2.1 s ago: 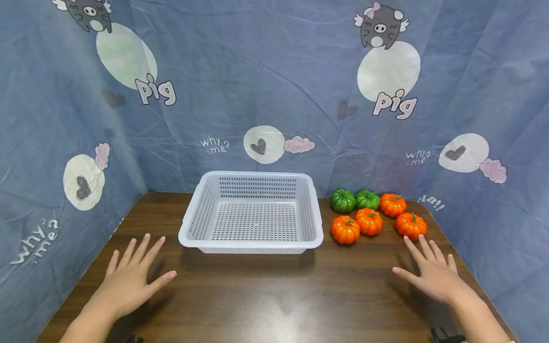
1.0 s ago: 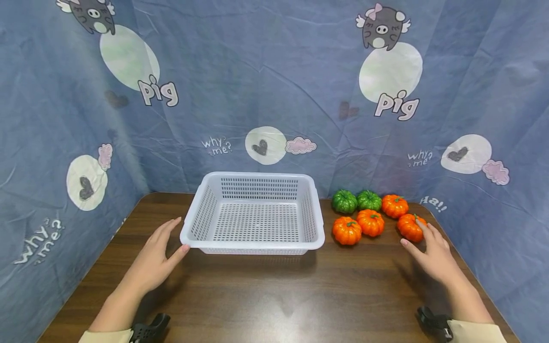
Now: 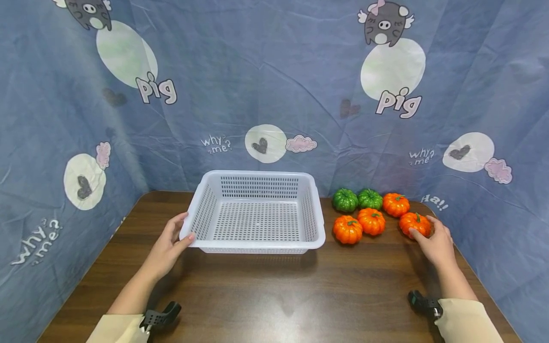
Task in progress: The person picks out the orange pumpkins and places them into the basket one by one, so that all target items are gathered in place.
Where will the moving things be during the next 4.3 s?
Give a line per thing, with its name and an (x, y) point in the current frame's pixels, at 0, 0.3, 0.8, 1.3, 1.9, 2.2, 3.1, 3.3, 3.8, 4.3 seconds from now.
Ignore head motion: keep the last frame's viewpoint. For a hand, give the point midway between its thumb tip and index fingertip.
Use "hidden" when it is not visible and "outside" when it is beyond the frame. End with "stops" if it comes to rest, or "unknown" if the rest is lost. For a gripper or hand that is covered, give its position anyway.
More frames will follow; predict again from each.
small orange pumpkin: (415, 226) (415, 226) (415, 225) (415, 227) (416, 231) (416, 233) (406, 229) (403, 227) (383, 220) (359, 214)
right hand: (410, 222) (409, 220) (407, 219) (407, 221) (408, 225) (409, 226) (399, 223) (394, 221) (377, 213) (353, 207)

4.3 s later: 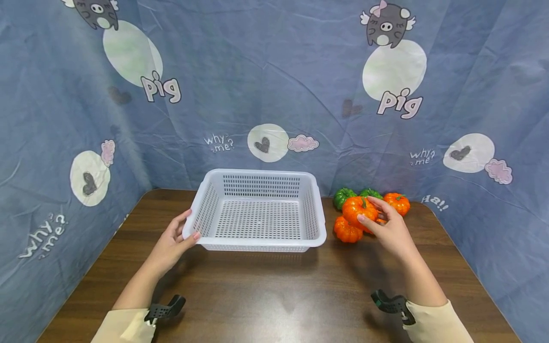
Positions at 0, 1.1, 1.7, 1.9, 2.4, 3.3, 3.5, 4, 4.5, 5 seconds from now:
small orange pumpkin: (360, 212) (307, 205) (278, 200) (268, 199) (249, 203) (235, 209) (232, 215) (231, 220) (229, 226) (229, 227)
right hand: (354, 206) (302, 201) (272, 195) (262, 194) (242, 198) (226, 204) (224, 209) (223, 214) (223, 220) (223, 220)

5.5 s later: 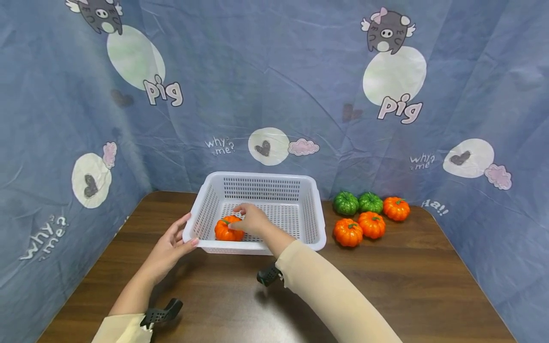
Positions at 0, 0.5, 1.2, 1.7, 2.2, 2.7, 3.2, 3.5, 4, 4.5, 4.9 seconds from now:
right hand: (223, 218) (226, 212) (245, 207) (263, 208) (279, 212) (297, 215) (321, 216) (336, 216) (357, 217) (369, 217) (372, 216)

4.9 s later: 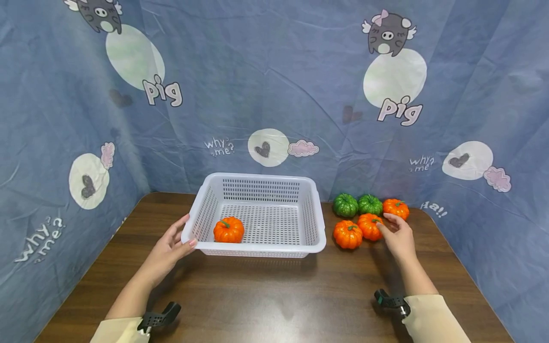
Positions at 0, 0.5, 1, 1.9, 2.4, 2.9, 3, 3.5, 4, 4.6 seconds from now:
small orange pumpkin: (371, 227) (371, 227) (371, 228) (371, 229) (374, 229) (379, 228) (379, 228) (378, 227) (370, 222) (354, 213)

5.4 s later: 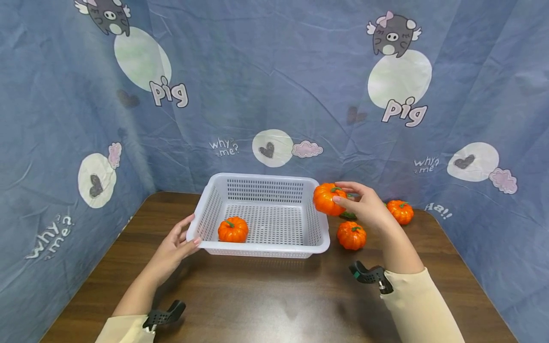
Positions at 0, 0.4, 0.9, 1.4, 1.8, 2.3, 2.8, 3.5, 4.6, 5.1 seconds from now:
small orange pumpkin: (330, 199) (317, 194) (295, 195) (277, 197) (269, 198) (263, 196) (262, 201) (259, 210) stops
right hand: (325, 191) (311, 186) (288, 187) (271, 190) (262, 191) (255, 189) (253, 194) (253, 201) (256, 208) (254, 208)

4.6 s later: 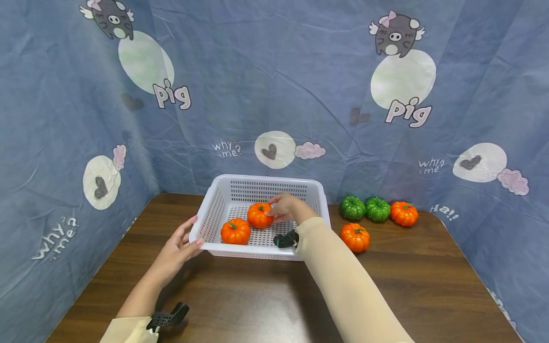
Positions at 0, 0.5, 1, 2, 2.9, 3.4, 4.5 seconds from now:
right hand: (259, 209) (257, 209) (260, 203) (288, 205) (322, 222) (337, 227) (357, 236)

